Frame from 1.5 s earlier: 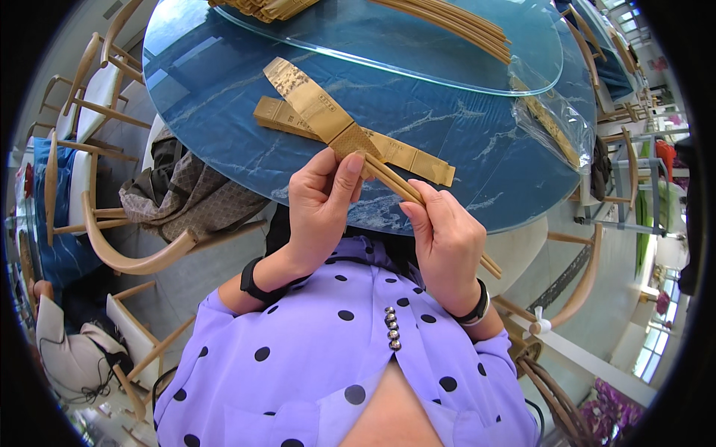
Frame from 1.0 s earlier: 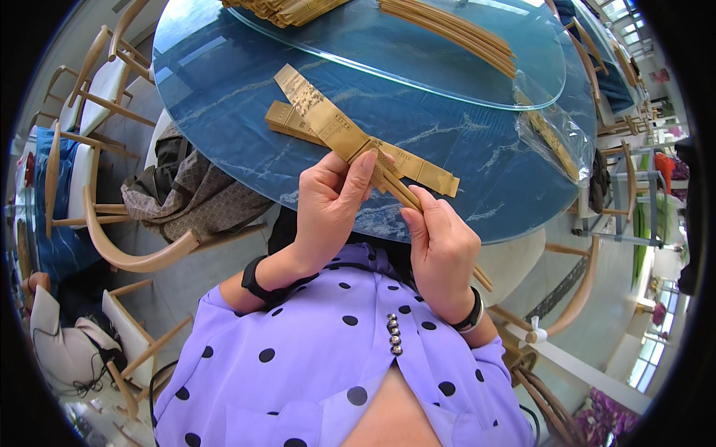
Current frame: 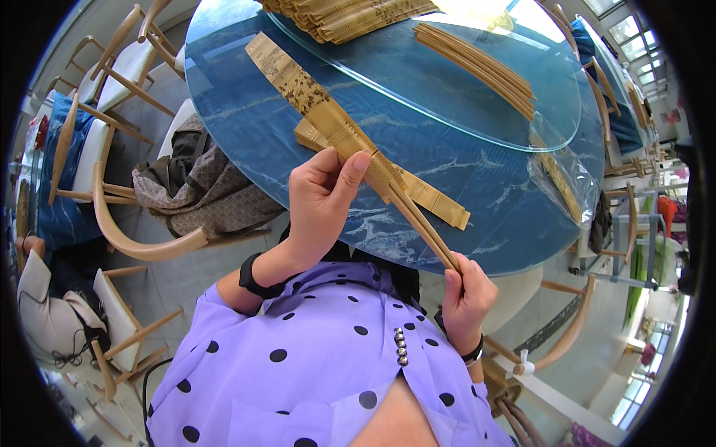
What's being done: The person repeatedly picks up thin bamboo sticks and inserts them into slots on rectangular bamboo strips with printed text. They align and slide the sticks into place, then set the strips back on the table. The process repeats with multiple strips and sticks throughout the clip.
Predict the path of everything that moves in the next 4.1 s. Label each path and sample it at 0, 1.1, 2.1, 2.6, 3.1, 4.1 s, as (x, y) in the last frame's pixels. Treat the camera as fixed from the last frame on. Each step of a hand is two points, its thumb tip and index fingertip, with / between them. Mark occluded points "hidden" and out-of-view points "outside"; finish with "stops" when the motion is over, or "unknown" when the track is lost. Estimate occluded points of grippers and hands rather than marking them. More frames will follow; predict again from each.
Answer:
gold printed paper sleeve: (322, 112) (312, 136) (310, 124) (327, 128) (330, 132) (355, 135)
pair of bamboo chopsticks: (412, 215) (408, 228) (400, 220) (411, 232) (422, 243) (431, 258)
left hand: (357, 156)/(367, 173) (329, 148)/(368, 171) (313, 123)/(350, 147) (336, 134)/(374, 160) (344, 144)/(362, 175) (345, 148)/(361, 159)
right hand: (442, 265)/(451, 252) (425, 265)/(435, 242) (441, 278)/(441, 284) (437, 273)/(435, 281) stops

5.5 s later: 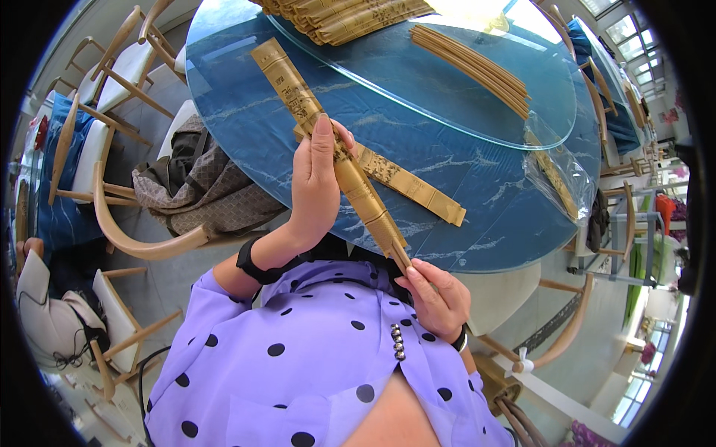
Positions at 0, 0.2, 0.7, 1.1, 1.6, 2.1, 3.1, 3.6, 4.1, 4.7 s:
gold printed paper sleeve: (337, 152) (347, 158) (344, 158) (351, 162) (353, 166) (364, 162) (406, 153) outside outside hidden
pair of bamboo chopsticks: (402, 260) (407, 264) (381, 276) hidden hidden hidden hidden hidden hidden hidden
left hand: (318, 118)/(345, 144) (328, 125)/(356, 151) (334, 132)/(352, 163) (348, 146)/(364, 177) (353, 152)/(365, 183) (366, 151)/(375, 183) (409, 187)/(398, 192) outside outside (338, 194)/(340, 169)
right hand: (397, 278)/(409, 266) (398, 274)/(410, 263) (389, 284)/(387, 274) (389, 284)/(386, 275) (389, 285)/(381, 278) (379, 279)/(382, 271) (387, 280)/(402, 271) (505, 196)/(517, 191) (486, 100)/(492, 96) (474, 90)/(482, 85)

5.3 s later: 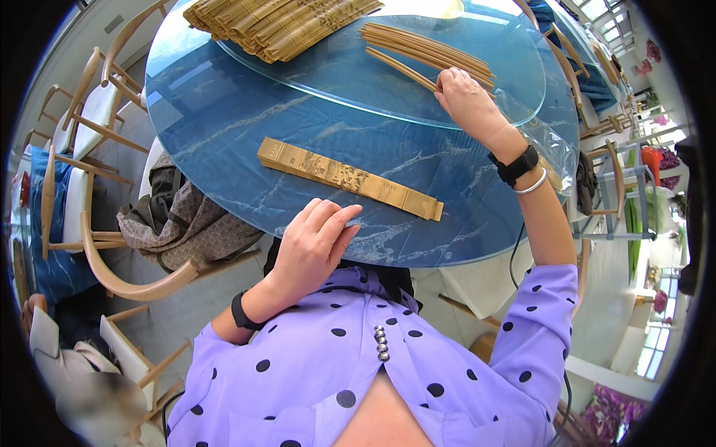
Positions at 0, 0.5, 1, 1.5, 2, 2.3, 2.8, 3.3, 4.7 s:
gold printed paper sleeve: (350, 179) (350, 179) (350, 179) (357, 181) (378, 194) (336, 208) (343, 202) (336, 206) (330, 193)
pair of bamboo chopsticks: (423, 80) (404, 219) (439, 251) (466, 219) (463, 226) (458, 223) (443, 228) (441, 227) (452, 243)
left hand: (355, 228)/(358, 208) (337, 205)/(334, 193) (390, 239)/(393, 211) (378, 203)/(392, 176) (396, 234)/(411, 184) (409, 256)/(423, 202) (409, 253)/(416, 213) (405, 250)/(404, 225) (405, 235)/(398, 197)
right hand: (438, 90)/(445, 84) (409, 224)/(422, 212) (426, 258)/(444, 260) (454, 220)/(458, 220) (434, 227)/(429, 223) (426, 235)/(420, 227) (414, 240)/(411, 234) (414, 242)/(414, 239) (440, 250)/(456, 232)

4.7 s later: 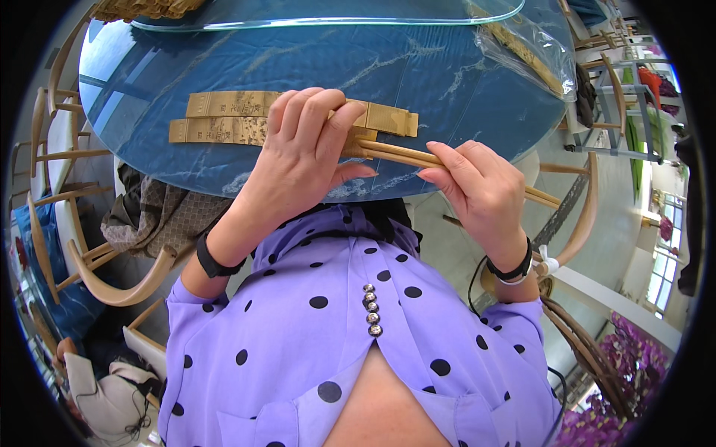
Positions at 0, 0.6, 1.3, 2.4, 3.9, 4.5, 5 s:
gold printed paper sleeve: (266, 132) (218, 84) (225, 98) (192, 95) (170, 100) (183, 105) (146, 116)
pair of bamboo chopsticks: (436, 163) (371, 159) (363, 152) (354, 147) (367, 166) (379, 176) (342, 163)
left hand: (372, 162)/(350, 116) (268, 112)/(315, 103) (293, 116)/(337, 108) (244, 111)/(285, 102) (202, 106)/(248, 101) (203, 106)/(251, 103) (145, 111)/(189, 99)
right hand: (421, 174)/(439, 149) (369, 179)/(375, 138) (356, 164)/(360, 123) (409, 196)/(411, 169) (392, 193)/(394, 165) (387, 188)/(385, 162) (388, 203)/(395, 188)

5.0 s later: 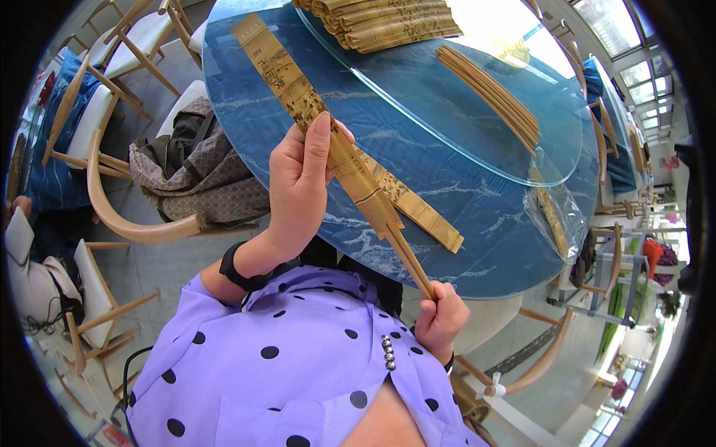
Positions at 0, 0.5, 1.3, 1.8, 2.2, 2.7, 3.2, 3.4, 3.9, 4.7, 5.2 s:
gold printed paper sleeve: (321, 125) (328, 120) (337, 114) (327, 121) (339, 133) (335, 148) (343, 147) (351, 158) (350, 165) (355, 166) (356, 173)
pair of bamboo chopsticks: (401, 246) (407, 249) (410, 251) (407, 252) (415, 257) (432, 259) (437, 264) (435, 273) (436, 275) (413, 276) (385, 285)
left hand: (320, 119)/(351, 139) (342, 132)/(361, 150) (347, 157)/(344, 178) (339, 134)/(367, 153) (354, 149)/(376, 167) (355, 161)/(382, 177) (347, 147)/(373, 159) (355, 156)/(382, 173) (341, 147)/(373, 169) (344, 129)/(365, 157) (347, 129)/(367, 157)
right hand: (420, 290)/(427, 281) (415, 284)/(422, 275) (412, 288)/(420, 283) (414, 284)/(417, 282) (415, 275)/(416, 275) (452, 273)/(433, 279) (454, 278)/(438, 283) (448, 278)/(432, 283) (445, 281)/(430, 282) (408, 280)/(418, 272) (379, 293)/(395, 283)

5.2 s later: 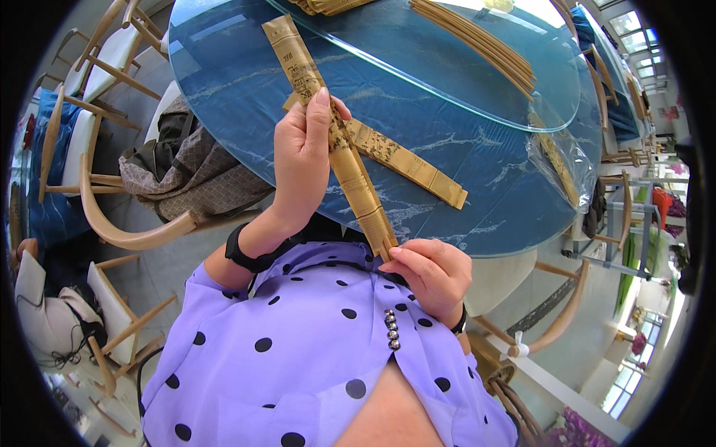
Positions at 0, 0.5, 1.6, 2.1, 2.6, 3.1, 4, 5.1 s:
gold printed paper sleeve: (337, 136) (343, 138) (352, 118) (393, 137) (454, 51) outside hidden hidden
left hand: (318, 92)/(347, 119) (328, 100)/(355, 127) (354, 114)/(367, 143) (397, 143)/(401, 170) (428, 103)/(416, 114) outside (307, 71)/(320, 44) (348, 173)/(357, 162)
right hand: (382, 262)/(396, 249) (383, 260)/(394, 250) (373, 261)/(359, 245) (370, 289)/(362, 261) (395, 234)/(398, 180) (504, 95)/(508, 85) (485, 68)/(493, 64) (488, 76)/(493, 74)

